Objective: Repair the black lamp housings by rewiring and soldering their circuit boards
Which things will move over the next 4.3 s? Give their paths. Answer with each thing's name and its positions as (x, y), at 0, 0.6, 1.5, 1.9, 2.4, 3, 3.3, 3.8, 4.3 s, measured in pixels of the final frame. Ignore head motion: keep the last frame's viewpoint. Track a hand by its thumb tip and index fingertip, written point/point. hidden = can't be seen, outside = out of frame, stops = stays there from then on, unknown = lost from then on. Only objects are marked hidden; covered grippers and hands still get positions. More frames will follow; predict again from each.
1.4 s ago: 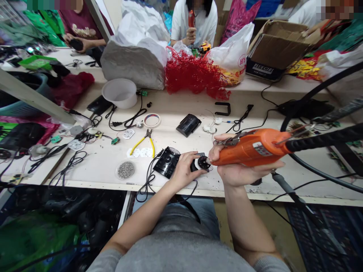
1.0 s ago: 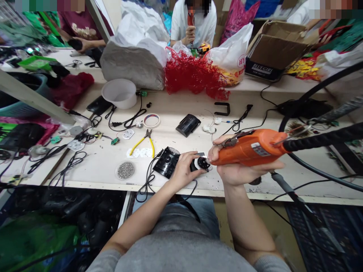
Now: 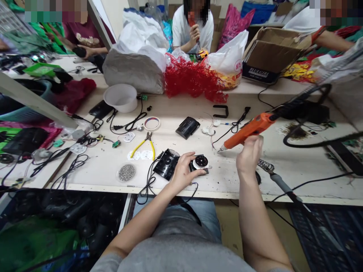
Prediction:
round lamp core with motor and wires: (200, 162) (198, 164) (187, 168) (176, 171) (172, 163) (169, 165) stops
black lamp housing half with power cord: (166, 164) (166, 164) (166, 164) (164, 167) (161, 169) stops
left hand: (205, 171)/(198, 159) (202, 172)/(196, 162) (191, 174)/(186, 165) (170, 182)/(155, 161) (169, 178)/(153, 162) (169, 179)/(153, 162) (170, 178)/(153, 161) (171, 178)/(154, 161) (173, 178)/(156, 161)

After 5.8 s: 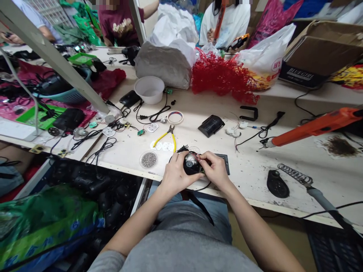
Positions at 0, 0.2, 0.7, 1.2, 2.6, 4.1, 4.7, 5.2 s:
black lamp housing half with power cord: (190, 165) (190, 165) (191, 165) (190, 165) (192, 163) (194, 159) stops
left hand: (200, 173)/(189, 153) (199, 174)/(188, 152) (195, 177)/(182, 154) (196, 175)/(182, 150) (194, 162)/(186, 148) (190, 174)/(193, 164) (191, 175)/(195, 172) (193, 173)/(197, 170)
right hand: (201, 158)/(198, 162) (201, 158)/(197, 159) (199, 168)/(197, 167) (203, 171)/(198, 173) (207, 172)/(206, 168) (198, 168)/(191, 169) (202, 171)/(193, 167) (205, 180)/(207, 172)

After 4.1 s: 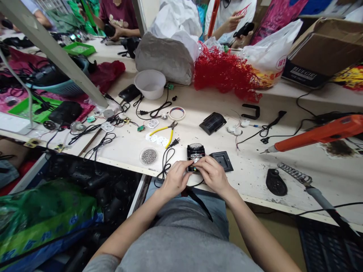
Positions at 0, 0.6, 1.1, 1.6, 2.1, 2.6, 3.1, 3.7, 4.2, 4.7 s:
left hand: (191, 172)/(194, 161) (192, 172)/(196, 170) (193, 170)/(198, 167) (194, 170)/(199, 168) (195, 170)/(199, 169) (194, 168)/(198, 167) (189, 166)/(192, 164) (184, 165)/(193, 161) (187, 165)/(194, 160) (188, 165)/(192, 162)
right hand: (199, 166)/(192, 166) (203, 168)/(194, 164) (206, 177)/(208, 170) (211, 167)/(206, 170) (204, 167)/(205, 171) (205, 170)/(198, 167) (197, 171)/(193, 167) (201, 153)/(199, 151) (195, 166)/(189, 165) (197, 166)/(192, 163)

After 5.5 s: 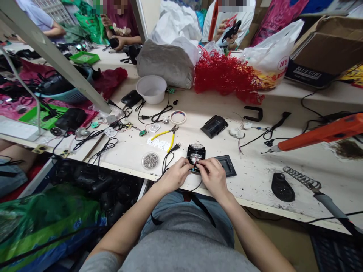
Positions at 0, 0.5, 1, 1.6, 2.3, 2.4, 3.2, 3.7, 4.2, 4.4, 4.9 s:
black lamp housing half with power cord: (196, 156) (197, 157) (198, 158) (198, 158) (198, 159) (198, 159) (193, 162) (191, 162) (197, 162) (200, 159) (204, 158)
curved black housing cover: (214, 126) (214, 126) (214, 126) (214, 126) (214, 126) (214, 126) (206, 153) (200, 158) (223, 146) (223, 147) (227, 148)
left hand: (190, 171)/(194, 167) (190, 170)/(195, 167) (189, 170)/(197, 167) (189, 170)/(197, 167) (186, 170)/(197, 166) (186, 170)/(196, 166) (192, 175)/(186, 152) (192, 174)/(188, 152) (199, 174)/(202, 161) (204, 167)/(206, 163) (201, 160)/(205, 159)
right hand: (199, 163)/(197, 162) (199, 167)/(195, 168) (199, 169)/(194, 171) (200, 168)/(197, 169) (214, 143)/(213, 139) (211, 133)/(220, 121) (203, 168)/(204, 144) (198, 172)/(196, 149) (215, 158)/(225, 136) (216, 160)/(227, 139) (218, 161)/(230, 139)

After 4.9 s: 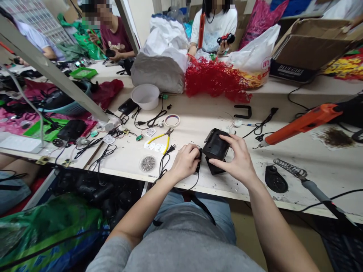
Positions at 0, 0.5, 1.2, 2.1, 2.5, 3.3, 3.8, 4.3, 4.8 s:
black lamp housing half with power cord: (197, 157) (195, 158) (186, 159) (184, 159) (185, 159) (187, 159) (188, 159) (188, 159) (195, 169)
curved black housing cover: (217, 145) (215, 144) (195, 156) (193, 156) (194, 156) stops
left hand: (195, 159)/(199, 158) (193, 162)/(197, 151) (185, 174)/(179, 151) (191, 173)/(184, 145) (192, 173)/(185, 145) (193, 173)/(187, 145) (192, 172)/(192, 139) (193, 173)/(192, 139) (189, 175)/(192, 137)
right hand: (210, 158)/(219, 137) (210, 157)/(219, 136) (194, 170)/(193, 148) (192, 170)/(188, 149) (192, 170)/(186, 152) (196, 170)/(187, 153) (196, 171)/(188, 152) (196, 172)/(187, 151) (208, 162)/(206, 153)

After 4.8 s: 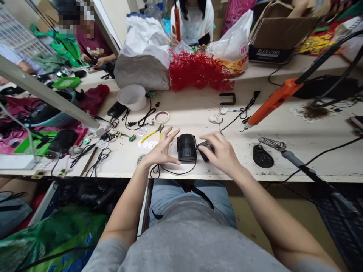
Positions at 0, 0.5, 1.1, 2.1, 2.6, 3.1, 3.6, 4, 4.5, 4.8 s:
black lamp housing half with power cord: (187, 159) (190, 156) (187, 151) (192, 150) (190, 150) (190, 150) (188, 150) (184, 152) stops
curved black housing cover: (187, 147) (188, 143) (171, 131) (167, 132) stops
left hand: (182, 165)/(181, 130) (190, 156)/(193, 128) (182, 140)/(181, 133) (195, 162)/(194, 160) (195, 162)/(193, 162) (193, 163)/(191, 162) (191, 163)/(190, 161) (184, 165)/(184, 157) (182, 165)/(176, 156) (182, 164)/(179, 154)
right hand: (197, 150)/(195, 142) (195, 165)/(191, 161) (196, 173)/(190, 169) (202, 158)/(199, 160) (193, 157)/(195, 161) (195, 163)/(192, 159) (194, 163)/(190, 166) (195, 158)/(192, 160) (185, 131)/(183, 133) (195, 140)/(188, 136)

